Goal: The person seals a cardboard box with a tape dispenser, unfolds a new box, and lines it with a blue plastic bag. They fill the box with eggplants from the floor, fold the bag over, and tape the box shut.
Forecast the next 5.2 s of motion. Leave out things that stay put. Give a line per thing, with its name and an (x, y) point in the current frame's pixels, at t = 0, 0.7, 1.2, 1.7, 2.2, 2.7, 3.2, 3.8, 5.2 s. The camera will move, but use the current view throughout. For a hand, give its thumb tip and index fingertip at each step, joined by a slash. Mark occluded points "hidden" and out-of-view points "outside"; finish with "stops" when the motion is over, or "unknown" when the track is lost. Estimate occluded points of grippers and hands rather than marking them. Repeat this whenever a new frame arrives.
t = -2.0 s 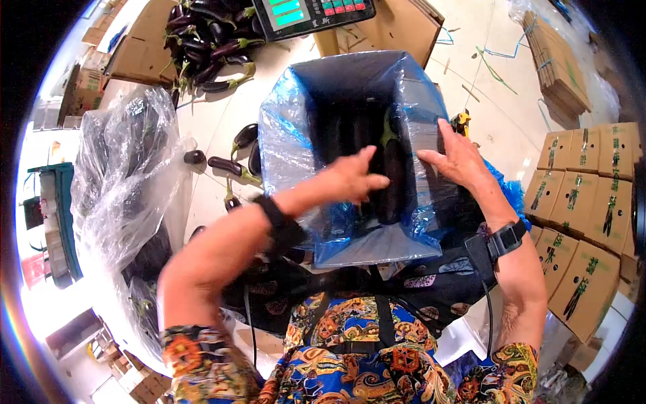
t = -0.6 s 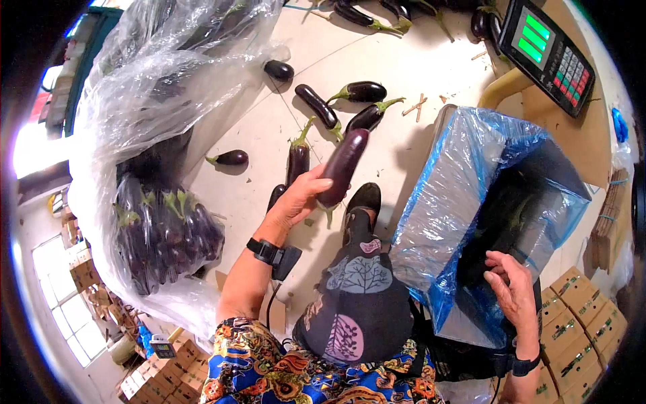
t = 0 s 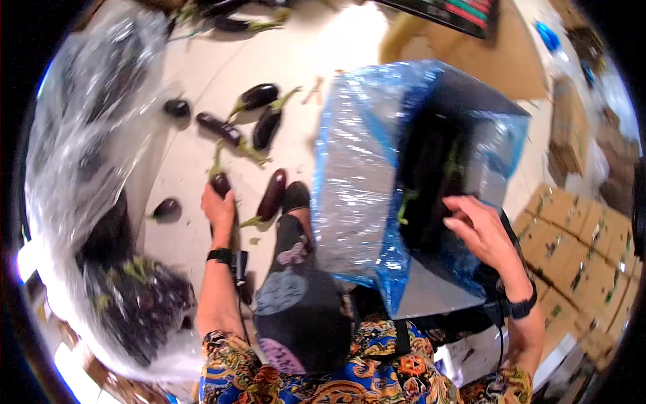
reddish-purple eggplant: (272, 196) (272, 196) (272, 196) (275, 192) (450, 259) (417, 225) (411, 229) (395, 216) (398, 223)
large purple eggplant: (220, 187) (466, 218) (421, 218) (428, 218) (430, 217) (423, 222) (423, 226) (422, 223) (424, 220)
left hand: (231, 193)/(210, 183) (467, 244)/(454, 134) (250, 197)/(252, 187) (275, 212)/(263, 196) (412, 230)/(456, 217) (417, 202)/(441, 186) (431, 188)/(430, 171) (413, 176)/(406, 169) (252, 179)/(247, 172)
right hand: (451, 222)/(451, 203) (487, 188)/(475, 128) (422, 196)/(441, 183) (426, 194)/(445, 180) (426, 195)/(445, 182) (425, 199)/(441, 184) (426, 202)/(443, 186) (424, 206)/(439, 187) (455, 180)/(458, 162)

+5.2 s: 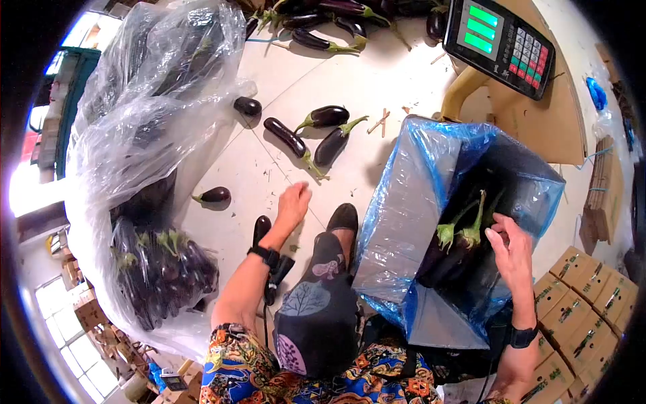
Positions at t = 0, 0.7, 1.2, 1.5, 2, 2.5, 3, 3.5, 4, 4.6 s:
dark eggplant with curved stem: hidden (266, 286) (276, 289) (299, 291) (483, 282) (524, 216) (510, 208) (508, 217) (502, 217) (500, 214)
left hand: (309, 192)/(305, 184) (251, 268)/(241, 259) (284, 284)/(277, 278) (291, 295)/(296, 292) (431, 301)/(477, 244) (500, 234)/(522, 234) (485, 229)/(506, 211) (472, 220)/(487, 214) (471, 219)/(475, 214) (475, 221)/(475, 216)
right hand: (492, 232)/(498, 216) (513, 216)/(512, 207) (507, 224)/(505, 214) (522, 238)/(520, 230) (522, 248)/(523, 240) (506, 250)/(526, 227) (486, 260)/(512, 227) (492, 265)/(516, 230) (493, 258)/(509, 233) (487, 261)/(506, 240)

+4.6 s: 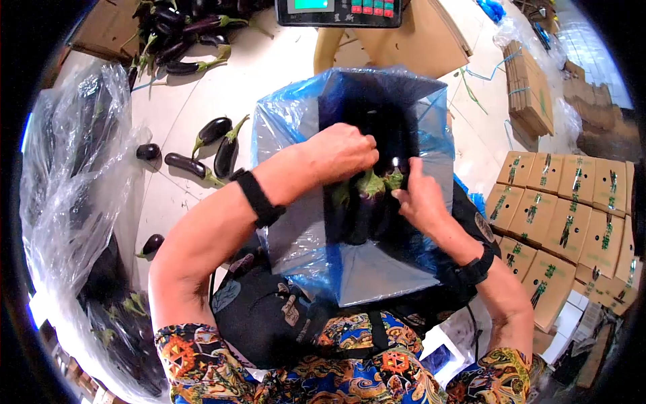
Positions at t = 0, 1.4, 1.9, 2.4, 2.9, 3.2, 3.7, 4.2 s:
large purple eggplant: (365, 210) (359, 224) (371, 216) (358, 214) (355, 207) (358, 195) (468, 216) (452, 233)
dark eggplant with long stem: hidden (209, 243) (218, 246) (232, 250) (232, 250) hidden hidden hidden
left hand: (361, 163)/(359, 158) (229, 243)/(220, 236) (223, 248)/(217, 242) (219, 195)/(220, 184) (313, 194)/(319, 183) (369, 198)/(358, 164) (361, 188)/(356, 154) (362, 174)/(349, 168)
right hand: (402, 196)/(412, 168) (353, 160)/(370, 167) (368, 158)/(385, 158) (374, 149)/(386, 164) (384, 143)/(394, 162) (393, 132)/(395, 153) (483, 142)/(466, 148) (464, 156)/(449, 167)

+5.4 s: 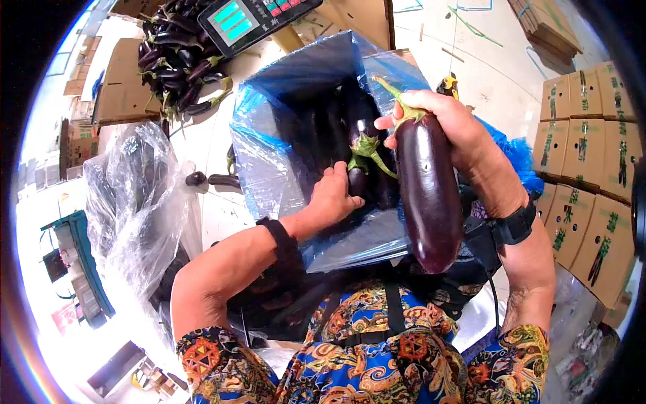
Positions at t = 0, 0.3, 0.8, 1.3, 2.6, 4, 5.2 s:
reddish-purple eggplant: (356, 182) (357, 182) (361, 186) (359, 185) (326, 192) stops
large purple eggplant: (429, 190) (430, 191) (422, 198) (418, 197) (364, 188) stops
left hand: (361, 201)/(344, 172) (362, 202)/(346, 173) (363, 199)/(350, 173) (363, 201)/(345, 173) (332, 166)/(315, 143) (317, 179)/(320, 153) (222, 227)/(232, 225)
right hand: (405, 95)/(393, 112) (402, 100)/(393, 122) (391, 112)/(387, 131) (388, 109)/(384, 129) (327, 136)/(343, 134) (336, 149)/(343, 146) (337, 137)/(332, 117)

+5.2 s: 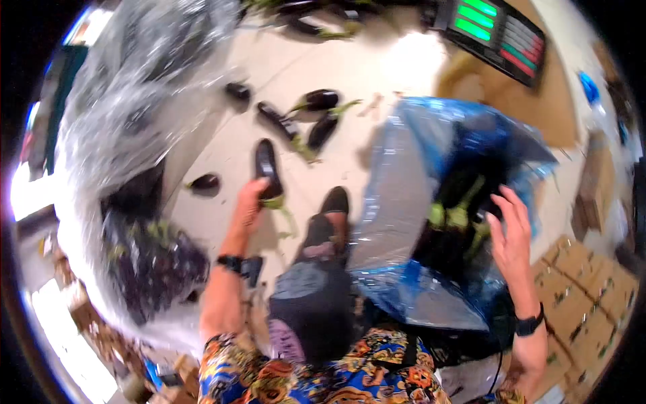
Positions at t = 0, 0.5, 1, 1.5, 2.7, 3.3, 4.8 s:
dark eggplant with long stem: (268, 170) (498, 205) (479, 183) (473, 180) (490, 182) (490, 182) hidden
blue plastic bag: (449, 214) (449, 214) (449, 214) (449, 214) (449, 214) (452, 212) (426, 231)
left hand: (264, 179)/(273, 181) (517, 224)/(488, 175) (481, 207)/(464, 170) (471, 199)/(464, 157) (470, 125)/(476, 99) (438, 113)/(436, 84) (378, 240)/(386, 194)
right hand: (492, 216)/(498, 197) (486, 237)/(498, 210) (480, 242)/(498, 210) (473, 237)/(490, 207) (548, 210)/(561, 193) (540, 195)/(548, 179) (489, 302)/(492, 292)

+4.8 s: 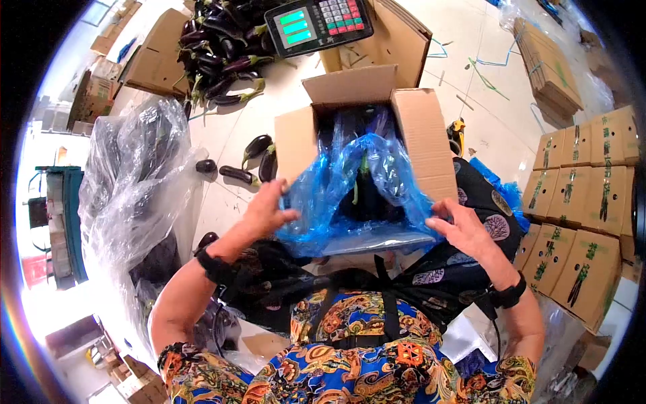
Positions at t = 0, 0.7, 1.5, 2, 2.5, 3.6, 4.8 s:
blue plastic bag: (358, 197) (368, 200) (368, 191) (385, 169) (366, 159) (359, 165) (379, 151)
left hand: (295, 212)/(286, 179) (325, 240)/(333, 238) (366, 191)/(370, 138) (380, 149)/(387, 141) (362, 172)/(363, 153) (390, 150)/(393, 137) (234, 219)/(239, 217)
right hand: (431, 220)/(436, 212) (436, 232)/(433, 247) (411, 241)/(408, 227) (416, 178)/(412, 177) (375, 175)/(373, 164) (370, 130)/(364, 122) (366, 157)/(370, 160)

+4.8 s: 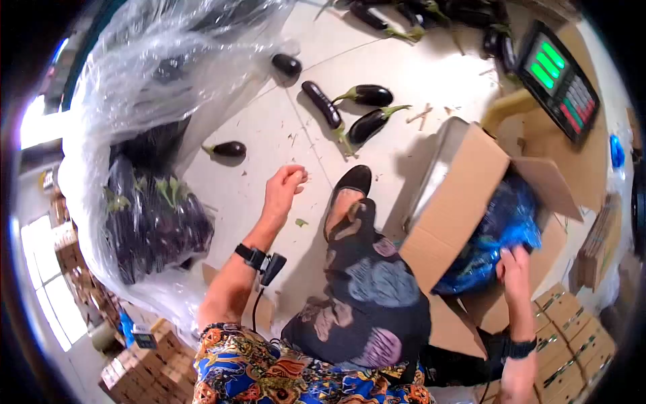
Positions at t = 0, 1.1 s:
left hand: (301, 171)/(304, 168) (384, 151)/(388, 137)

